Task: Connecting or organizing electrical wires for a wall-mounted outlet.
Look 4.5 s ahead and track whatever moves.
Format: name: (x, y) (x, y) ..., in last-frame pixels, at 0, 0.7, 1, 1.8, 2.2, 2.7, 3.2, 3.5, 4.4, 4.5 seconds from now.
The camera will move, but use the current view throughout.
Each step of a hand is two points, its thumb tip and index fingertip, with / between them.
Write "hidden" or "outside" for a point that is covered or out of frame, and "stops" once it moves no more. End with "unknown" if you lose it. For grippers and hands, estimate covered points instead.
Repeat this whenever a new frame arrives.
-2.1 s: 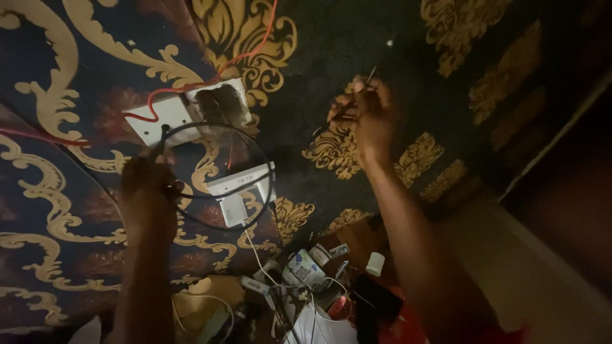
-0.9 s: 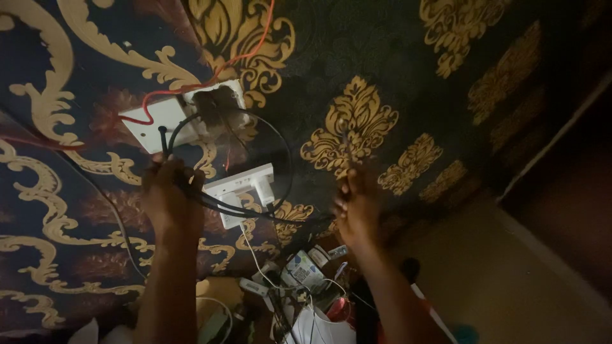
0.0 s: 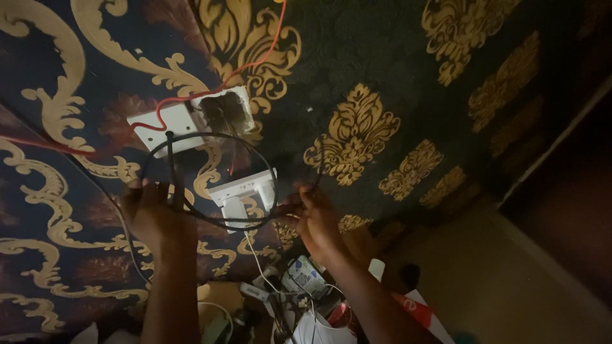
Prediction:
black coiled cable: (218, 182) (199, 185) (207, 184) (224, 194) (222, 187) (231, 170) (218, 149) (218, 146) (215, 141) (213, 138)
left hand: (152, 185)/(141, 182) (125, 212)/(141, 194) (120, 198)/(144, 183) (170, 178)/(164, 166) (171, 177)/(160, 162) (204, 154)/(197, 137) (131, 135)/(121, 137) (103, 142)/(96, 145) (115, 106)/(127, 95) (88, 104)/(95, 107)
right hand: (305, 188)/(296, 186) (291, 184)/(287, 173) (279, 190)/(268, 178) (284, 194)/(268, 180) (255, 171)/(266, 153) (247, 146)/(249, 129) (261, 149)/(261, 136) (273, 147)/(264, 138) (260, 161)/(248, 156) (252, 168)/(250, 160)

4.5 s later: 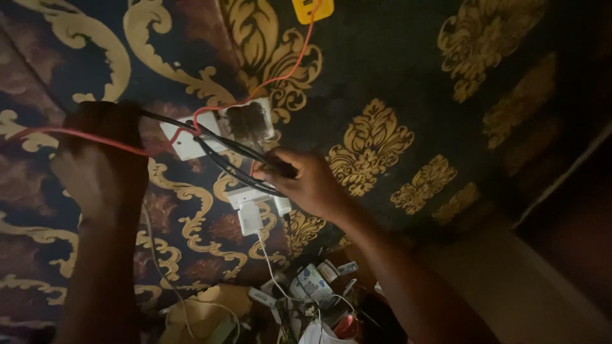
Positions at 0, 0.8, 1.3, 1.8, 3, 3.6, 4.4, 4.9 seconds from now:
black coiled cable: (225, 149) (227, 146) (220, 151) (215, 152) (225, 155) (203, 157) (115, 102) (129, 124)
left hand: (118, 115)/(123, 117) (169, 131)/(173, 118) (156, 128)/(155, 119) (164, 127)/(156, 124) (213, 167)/(196, 150) (203, 150)/(153, 107) (50, 59)/(24, 39) (94, 61)/(94, 70)
right hand: (259, 177)/(258, 170) (262, 157)/(257, 155) (253, 164)/(248, 160) (250, 169)/(245, 167) (251, 171)/(244, 168) (229, 177)/(223, 156) (225, 184)/(217, 145) (231, 185)/(236, 147)

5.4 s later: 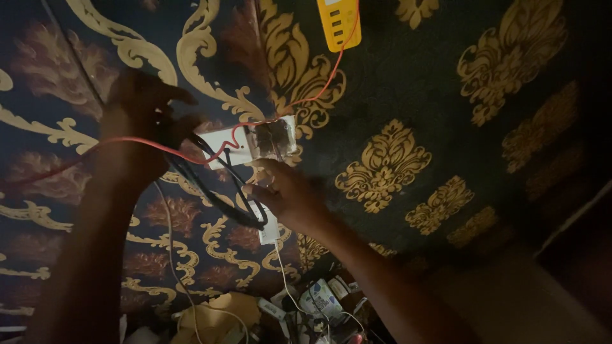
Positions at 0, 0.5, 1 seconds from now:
black coiled cable: (208, 172) (207, 202) (196, 221)
left hand: (196, 118)/(190, 103) (187, 148)/(192, 146) (222, 173)/(223, 172)
right hand: (245, 188)/(257, 160) (250, 197)/(251, 214) (251, 200)/(255, 208)

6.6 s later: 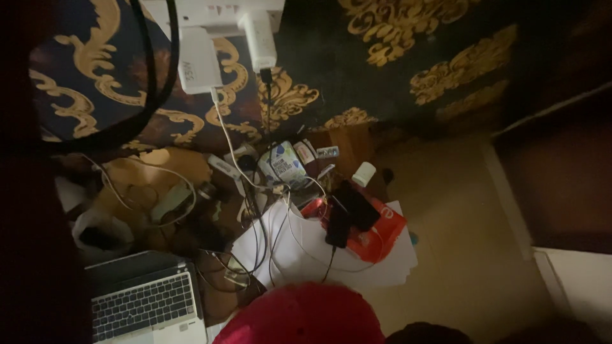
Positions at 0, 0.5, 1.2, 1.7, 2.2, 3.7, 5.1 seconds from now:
black coiled cable: hidden hidden (12, 10) (17, 17) (33, 11) (44, 6) outside
right hand: (349, 188)/(367, 200) (351, 204)/(369, 210) (314, 82)/(303, 83) outside outside outside outside

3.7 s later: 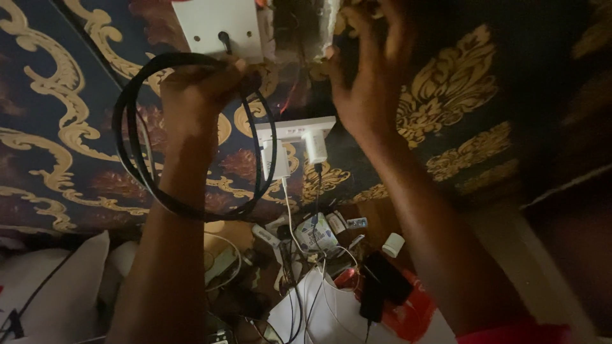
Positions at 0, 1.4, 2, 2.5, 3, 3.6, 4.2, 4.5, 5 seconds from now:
black coiled cable: (194, 136) (196, 126) (183, 120) (186, 124) (184, 112) (206, 109) (212, 103) (202, 100) (184, 91)
left hand: (236, 65)/(239, 63) (220, 68)/(225, 68) (218, 84)/(224, 68) (60, 99)/(151, 83) (90, 111)/(104, 89) (140, 124)/(129, 105) (161, 129)/(151, 104) (165, 125)/(139, 87) (165, 123)/(120, 76)
right hand: (336, 51)/(352, 16) (193, 60)/(200, 47) (196, 53)/(198, 38) (200, 52)/(207, 35) (204, 44)/(205, 20) (196, 32)/outside (191, 32)/outside (198, 33)/(193, 4) (198, 27)/outside

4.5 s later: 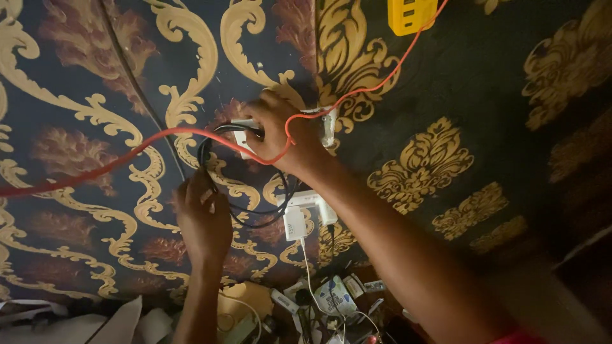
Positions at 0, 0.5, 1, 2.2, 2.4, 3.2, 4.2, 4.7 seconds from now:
black coiled cable: (247, 174) (236, 168) (252, 197) (257, 257) (262, 264) (257, 263) (251, 235) (231, 226)
left hand: (218, 192)/(204, 166) (218, 191)/(195, 160) (211, 204)/(208, 185) (225, 260)/(222, 251) (225, 262)/(219, 250) (239, 237)/(238, 218) (188, 251)/(190, 247) (127, 250)/(122, 241)
right hand: (248, 132)/(248, 116) (250, 129)/(243, 105) (256, 162)/(254, 134) (288, 230)/(295, 206) (288, 235)/(295, 209) (291, 242)/(291, 222) (303, 221)/(296, 190) (294, 214)/(299, 179)

